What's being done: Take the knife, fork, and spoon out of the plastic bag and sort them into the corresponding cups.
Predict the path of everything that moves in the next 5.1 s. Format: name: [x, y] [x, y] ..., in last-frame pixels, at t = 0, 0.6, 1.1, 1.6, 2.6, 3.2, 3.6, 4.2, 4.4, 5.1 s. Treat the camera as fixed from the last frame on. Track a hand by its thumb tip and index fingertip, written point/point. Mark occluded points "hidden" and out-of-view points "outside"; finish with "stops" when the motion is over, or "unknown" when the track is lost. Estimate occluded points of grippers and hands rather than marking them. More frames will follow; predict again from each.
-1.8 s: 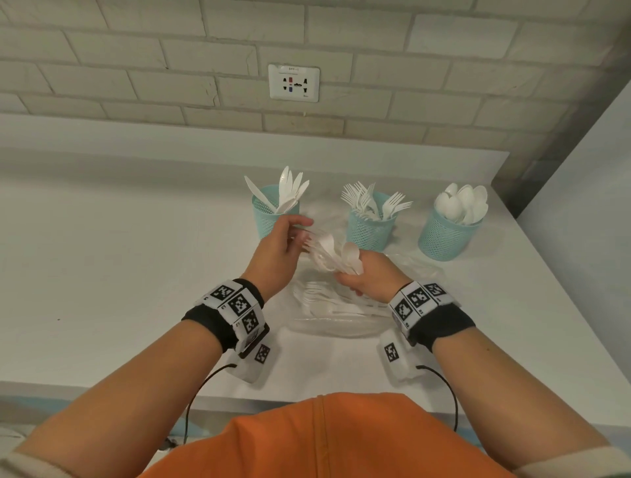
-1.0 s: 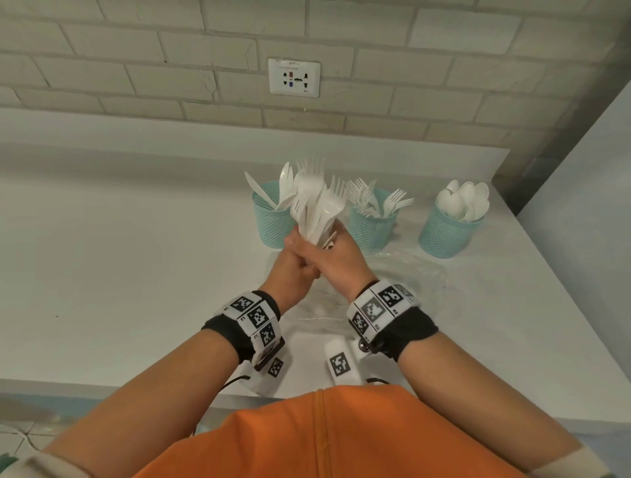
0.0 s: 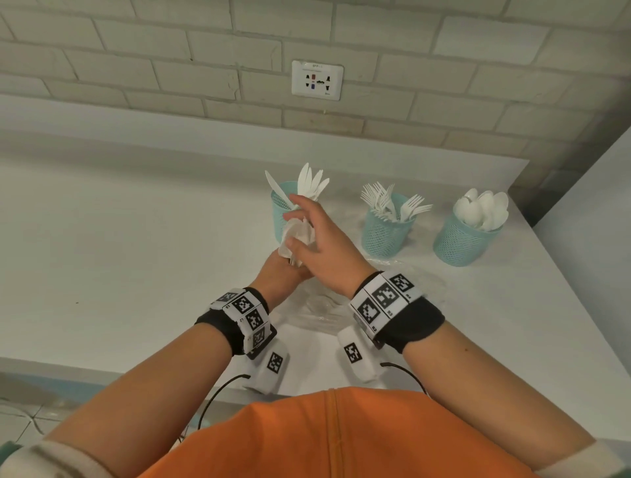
bunch of white plastic cutlery: [297, 241] [298, 243] [304, 229] [284, 204] [260, 171] [269, 172] [268, 173] [267, 172] [272, 169] [277, 161]
white plastic knife: hidden hidden hidden hidden hidden hidden [291, 175] [286, 171] [295, 147] [315, 149]
left hand: [318, 263]/[320, 241] [327, 261]/[321, 263] [329, 245]/[332, 242] [307, 207]/[315, 210] [288, 185]/[292, 174] [285, 185]/[271, 174] [288, 201]/[282, 175] [290, 198]/[278, 172] [298, 186]/[290, 165] [298, 165]/[298, 190]
right hand: [287, 240]/[288, 197] [319, 223]/[302, 205] [322, 198]/[315, 195] [314, 190]/[311, 195] [261, 155]/[273, 155] [279, 164]/[286, 158] [276, 179]/[277, 169] [272, 169]/[280, 173] [278, 149]/[285, 159] [292, 149]/[290, 159]

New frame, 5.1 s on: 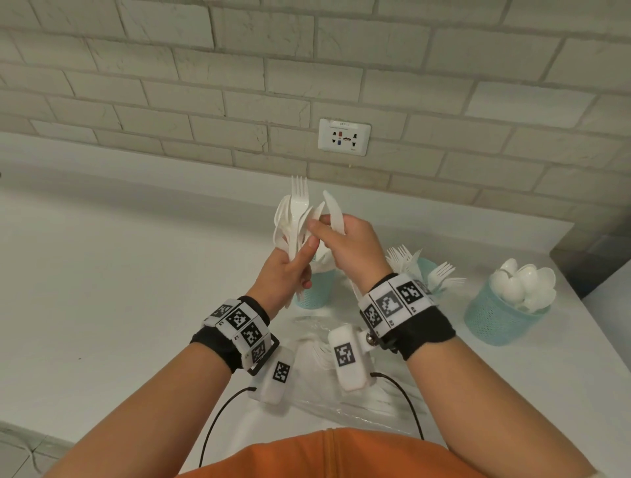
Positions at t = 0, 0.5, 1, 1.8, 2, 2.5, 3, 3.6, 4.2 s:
bunch of white plastic cutlery: [295, 229] [264, 231] [277, 230] [283, 230] [286, 233] [319, 219] [372, 230] [397, 239] [406, 237]
white plastic knife: [336, 219] [354, 180] [344, 160] hidden hidden hidden hidden hidden hidden
white plastic fork: hidden hidden hidden hidden [313, 218] [339, 232] [489, 214] [466, 233] hidden
white plastic fork: hidden hidden hidden hidden hidden [324, 232] [449, 246] hidden hidden
left hand: [317, 234]/[316, 259] [289, 234]/[283, 255] [294, 236]/[290, 252] [299, 238]/[297, 247] [304, 242]/[297, 227] [319, 245]/[316, 240] [378, 247]/[365, 249] [398, 255]/[388, 259] [384, 265]/[385, 233]
right hand: [311, 218]/[309, 226] [338, 176]/[336, 171] [334, 161]/[327, 175] [302, 194]/[302, 194] [309, 201]/[306, 202] [309, 228]/[320, 239] [472, 203]/[460, 211] [475, 212]/[448, 208] [402, 230]/[404, 248]

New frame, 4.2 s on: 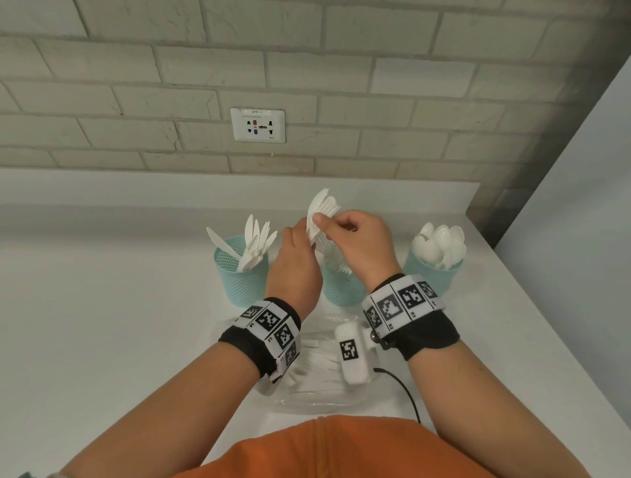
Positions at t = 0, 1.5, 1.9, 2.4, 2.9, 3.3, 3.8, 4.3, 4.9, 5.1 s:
clear plastic bag: [320, 365] [320, 365] [320, 365] [320, 365] [320, 365] [310, 353] [304, 355] [303, 351] [300, 347] [308, 347]
bunch of white plastic cutlery: [320, 219] [438, 223] [500, 227] [453, 244] [455, 247] hidden hidden hidden hidden hidden
bunch of white plastic cutlery: [317, 365] [317, 365] [317, 365] [317, 365] [317, 365] [317, 365] [277, 364] [267, 362] [271, 338] [271, 322]
left hand: [310, 250]/[307, 218] [420, 256]/[411, 245] [436, 270]/[424, 257] [440, 263]/[425, 253] [360, 302]/[366, 305] [242, 370]/[256, 317] [237, 386]/[246, 306] [238, 376]/[244, 302] [234, 352]/[231, 298] [243, 334]/[244, 289]
right hand: [315, 212]/[322, 229] [414, 225]/[414, 236] [482, 220]/[478, 233] [441, 259]/[459, 241] [384, 261]/[384, 269] [347, 380]/[332, 332] [315, 375]/[305, 335] [289, 376]/[300, 347] [311, 356]/[307, 333] [306, 341]/[298, 317]

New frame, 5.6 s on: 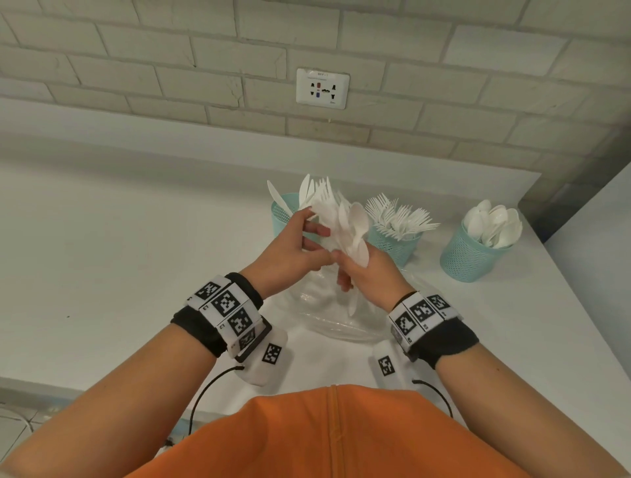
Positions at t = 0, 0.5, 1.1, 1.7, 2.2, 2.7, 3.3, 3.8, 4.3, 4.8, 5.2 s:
bunch of white plastic cutlery: [343, 232] [339, 222] [344, 215] [320, 197] [331, 197] [338, 219] [339, 251] [330, 230] [321, 214] [296, 196] [246, 192]
white plastic knife: hidden hidden hidden hidden hidden hidden hidden [343, 225] [375, 167] [369, 180] [347, 118]
white plastic knife: hidden hidden hidden hidden hidden hidden hidden hidden hidden [320, 220] [308, 163]
left hand: [336, 250]/[328, 216] [357, 239]/[361, 238] [345, 243]/[350, 233] [335, 205]/[328, 202] [345, 217]/[336, 204] [348, 245]/[345, 241] [356, 272]/[345, 268] [349, 251]/[356, 230] [340, 234]/[339, 238] [315, 209]/[325, 223] [269, 201]/[277, 210]
right hand: [331, 250]/[332, 255] [320, 273]/[322, 243] [317, 228]/[337, 164] [334, 295]/[337, 278] [328, 272]/[325, 283] [368, 185]/[370, 155] [349, 224]/[335, 211] [336, 231]/[345, 209] [370, 168]/[366, 173] [331, 187]/[333, 183] [316, 124]/[316, 120]

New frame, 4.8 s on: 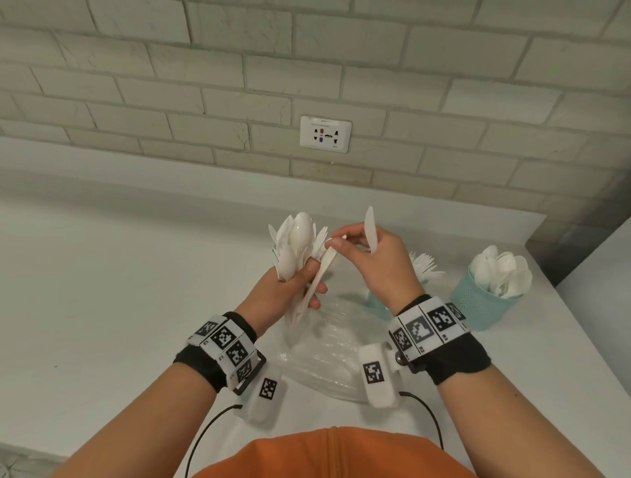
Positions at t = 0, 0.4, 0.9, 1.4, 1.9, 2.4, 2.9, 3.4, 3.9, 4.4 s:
bunch of white plastic cutlery: [295, 251] [246, 246] [249, 242] [261, 246] [268, 249] [281, 257] [279, 243] [249, 232] [269, 232] [290, 234]
white plastic knife: [371, 232] [348, 171] [311, 142] hidden hidden hidden hidden hidden hidden hidden
white plastic knife: [320, 271] [309, 213] hidden hidden hidden hidden hidden hidden hidden hidden
white plastic knife: hidden hidden hidden hidden hidden hidden [302, 200] [297, 247] hidden hidden
few white plastic forks: hidden hidden hidden hidden hidden hidden hidden hidden [299, 225] [325, 229]
left hand: [316, 259]/[325, 273] [269, 250]/[277, 258] [268, 248]/[282, 241] [276, 254]/[277, 265] [285, 259]/[288, 281] [299, 271]/[294, 283] [295, 257]/[290, 262] [268, 238]/[276, 242] [290, 238]/[306, 243] [308, 241]/[323, 253]
right hand: [332, 238]/[334, 234] [317, 176]/[317, 173] [307, 151]/[290, 151] [294, 214]/[268, 195] [291, 243]/[283, 220] [286, 241]/[284, 231] [308, 171]/[307, 176] [302, 230]/[300, 234] [285, 229]/[298, 227] [304, 229]/[300, 231]

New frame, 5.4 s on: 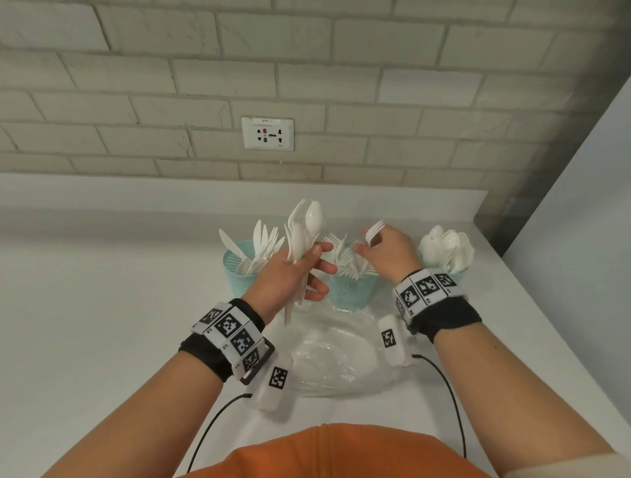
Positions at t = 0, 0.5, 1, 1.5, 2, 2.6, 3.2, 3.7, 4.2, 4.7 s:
bunch of white plastic cutlery: [303, 235] [313, 236] [311, 244] [313, 241] [311, 239] [317, 244] [325, 240] [326, 235] [327, 235] [332, 225]
few white plastic forks: hidden hidden [380, 186] [361, 243] [353, 256] hidden hidden hidden hidden hidden
white plastic fork: hidden hidden hidden hidden hidden [335, 239] [363, 208] [349, 227] [343, 239] [357, 240]
left hand: [319, 245]/[332, 246] [325, 246]/[322, 244] [321, 256]/[312, 252] [321, 255]/[314, 248] [319, 266]/[315, 250] [334, 263]/[322, 248] [324, 258]/[321, 265] [318, 261]/[314, 248] [321, 261]/[326, 230] [328, 257]/[330, 223]
right hand: [355, 242]/[362, 235] [329, 206]/[327, 227] [388, 165]/[386, 173] [357, 237]/[357, 224] [360, 250]/[357, 245] [334, 242]/[340, 239] [333, 206]/[342, 200] [316, 237]/[335, 201] [316, 250]/[331, 218] [327, 239]/[341, 232]

